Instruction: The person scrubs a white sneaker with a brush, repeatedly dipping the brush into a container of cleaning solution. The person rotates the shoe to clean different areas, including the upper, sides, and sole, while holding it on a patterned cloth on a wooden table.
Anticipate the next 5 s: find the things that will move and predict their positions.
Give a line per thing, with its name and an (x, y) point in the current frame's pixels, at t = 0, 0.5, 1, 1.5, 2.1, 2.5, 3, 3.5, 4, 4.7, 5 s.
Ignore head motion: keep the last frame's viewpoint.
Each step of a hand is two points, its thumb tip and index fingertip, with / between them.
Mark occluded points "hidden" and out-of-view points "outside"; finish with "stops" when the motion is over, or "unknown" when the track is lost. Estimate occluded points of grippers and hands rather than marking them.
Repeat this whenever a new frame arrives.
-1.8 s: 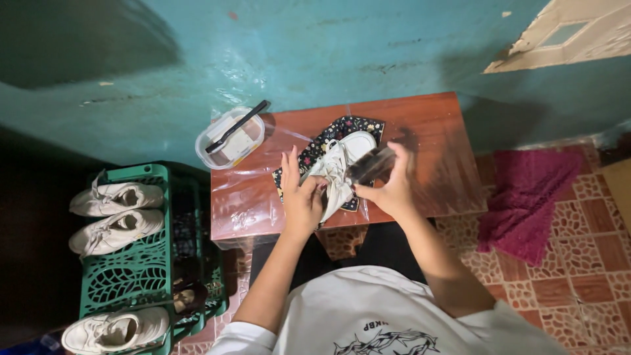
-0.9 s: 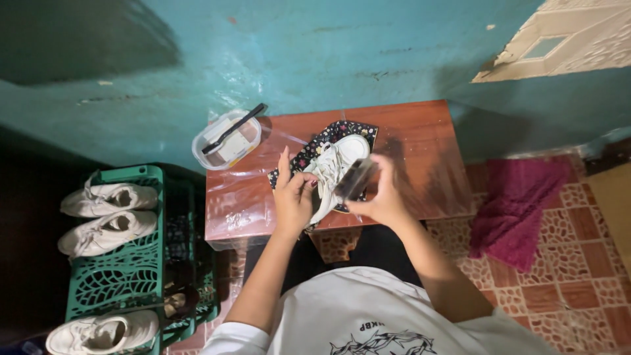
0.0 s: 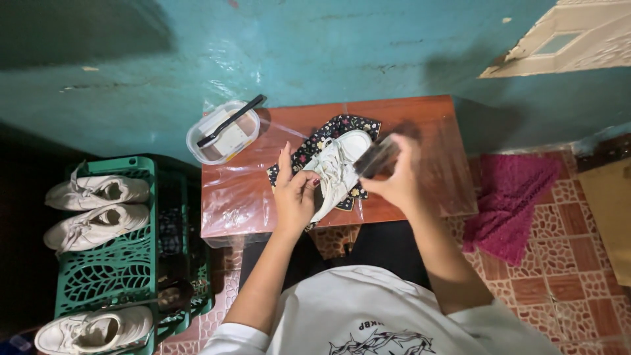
dark scrubbing brush: (377, 158) (374, 155) (385, 142) (387, 124) (389, 118) (382, 140) (377, 151) (361, 180) (374, 174) (345, 198) (344, 210)
right hand: (362, 181)/(395, 136) (361, 178)/(402, 133) (368, 169)/(406, 122) (366, 142)/(407, 99) (375, 129)/(411, 93) (368, 163)/(401, 117) (372, 180)/(396, 125) (351, 202)/(372, 159) (359, 198)/(402, 157) (329, 225)/(361, 186) (326, 233)/(359, 183)

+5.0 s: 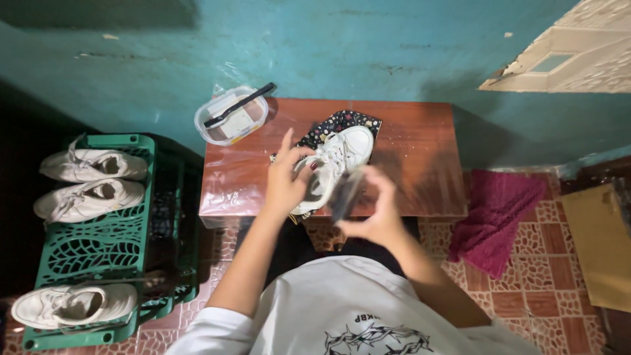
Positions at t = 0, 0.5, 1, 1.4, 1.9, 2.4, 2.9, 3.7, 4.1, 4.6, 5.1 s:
white sneaker: (332, 165) (329, 167) (321, 162) (322, 163) (320, 161) (328, 166) (333, 170) (342, 173) (341, 179) (343, 174) (333, 173)
dark scrubbing brush: (346, 195) (370, 179) (376, 164) (347, 184) (378, 157) (349, 172) (345, 166) (394, 125) (351, 157) (381, 135) (344, 116)
left hand: (313, 167)/(315, 157) (309, 209)/(300, 195) (315, 198)/(312, 205) (315, 201)/(315, 212) (316, 209)/(321, 195) (319, 211)/(326, 198) (322, 219)/(333, 211) (322, 220)/(332, 213) (335, 223)/(341, 217) (332, 216)/(338, 214) (323, 215)/(333, 208)
right hand: (326, 218)/(363, 170) (356, 204)/(406, 163) (359, 183)/(414, 152) (330, 208)/(368, 163) (358, 177)/(410, 145) (339, 189)/(375, 147) (329, 188)/(357, 143) (372, 140)/(420, 101) (340, 179)/(363, 136) (363, 157)/(404, 114) (328, 131)/(371, 81)

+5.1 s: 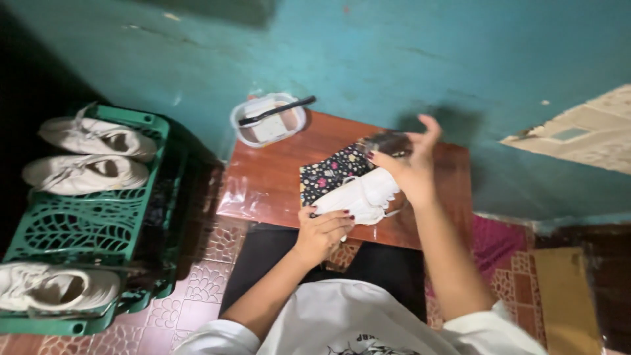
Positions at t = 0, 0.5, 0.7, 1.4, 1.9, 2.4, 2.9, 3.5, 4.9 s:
dark scrubbing brush: (390, 144) (259, 119) (254, 122) (254, 124) (251, 115) (266, 109) (404, 179) stops
right hand: (372, 155)/(424, 117) (242, 125)/(273, 85) (238, 129)/(269, 91) (241, 129)/(267, 99) (237, 120)/(270, 82) (256, 118)/(282, 74) (375, 191)/(433, 172) (381, 190)/(429, 168) (385, 195)/(424, 171)

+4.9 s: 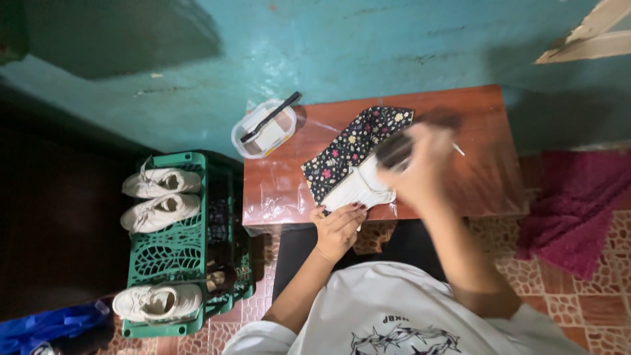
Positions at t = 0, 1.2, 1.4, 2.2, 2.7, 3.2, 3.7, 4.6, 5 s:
dark scrubbing brush: (393, 150) (401, 152) (391, 161) (416, 133) (410, 137) (374, 165) (402, 147) (402, 139) (397, 143)
right hand: (378, 170)/(409, 135) (379, 170)/(414, 121) (371, 176)/(402, 136) (393, 146)/(437, 110) (388, 151)/(429, 119) (365, 184)/(383, 143) (383, 163)/(417, 130) (378, 159)/(420, 115) (373, 162)/(416, 119)

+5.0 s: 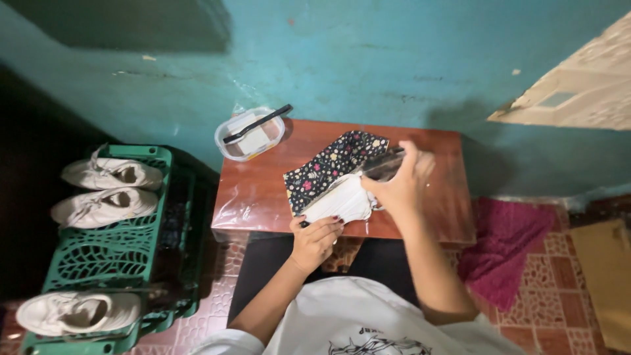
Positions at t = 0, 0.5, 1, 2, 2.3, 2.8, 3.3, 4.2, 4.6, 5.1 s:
dark scrubbing brush: (384, 165) (380, 165) (409, 165) (396, 163) (394, 162) (381, 174) (375, 193) (386, 171) (362, 185) (376, 173)
left hand: (332, 237)/(343, 235) (333, 240)/(342, 235) (334, 240)/(344, 234) (340, 178)/(346, 172) (333, 164)/(336, 163) (303, 222)/(308, 206) (310, 226)/(310, 204) (325, 229)/(312, 196) stops
right hand: (359, 179)/(403, 145) (354, 178)/(400, 141) (383, 174)/(438, 145) (369, 182)/(416, 146) (369, 179)/(415, 143) (359, 193)/(405, 153) (354, 212)/(401, 174) (365, 184)/(408, 152) (344, 203)/(374, 164) (360, 190)/(392, 157)

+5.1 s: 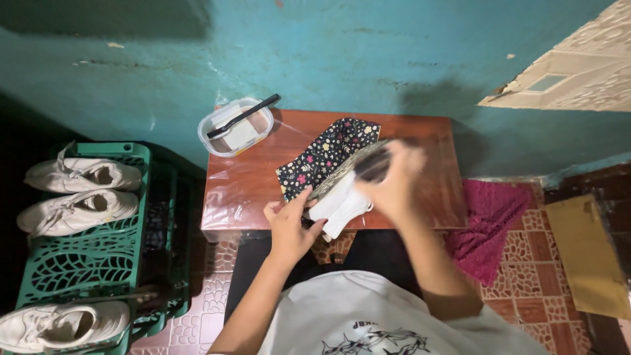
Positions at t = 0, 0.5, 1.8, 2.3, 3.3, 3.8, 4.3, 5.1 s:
white sneaker: (346, 192) (348, 192) (350, 183) (348, 186) (352, 184) (356, 181) (345, 180) (345, 184)
dark scrubbing brush: (373, 165) (378, 162) (388, 154) (349, 183) (408, 148) (399, 154) (399, 141) (398, 145)
left hand: (322, 222)/(308, 189) (321, 222)/(309, 186) (327, 225)/(323, 204) (325, 224)/(319, 206) (329, 229)/(319, 208) (329, 226)/(316, 199) (321, 226)/(286, 177) (321, 225)/(294, 183)
right hand: (356, 182)/(389, 148) (357, 180)/(395, 144) (371, 172)/(410, 137) (340, 204)/(361, 159) (387, 164)/(430, 133) (382, 176)/(421, 140) (382, 157)/(425, 120) (370, 160)/(415, 131)

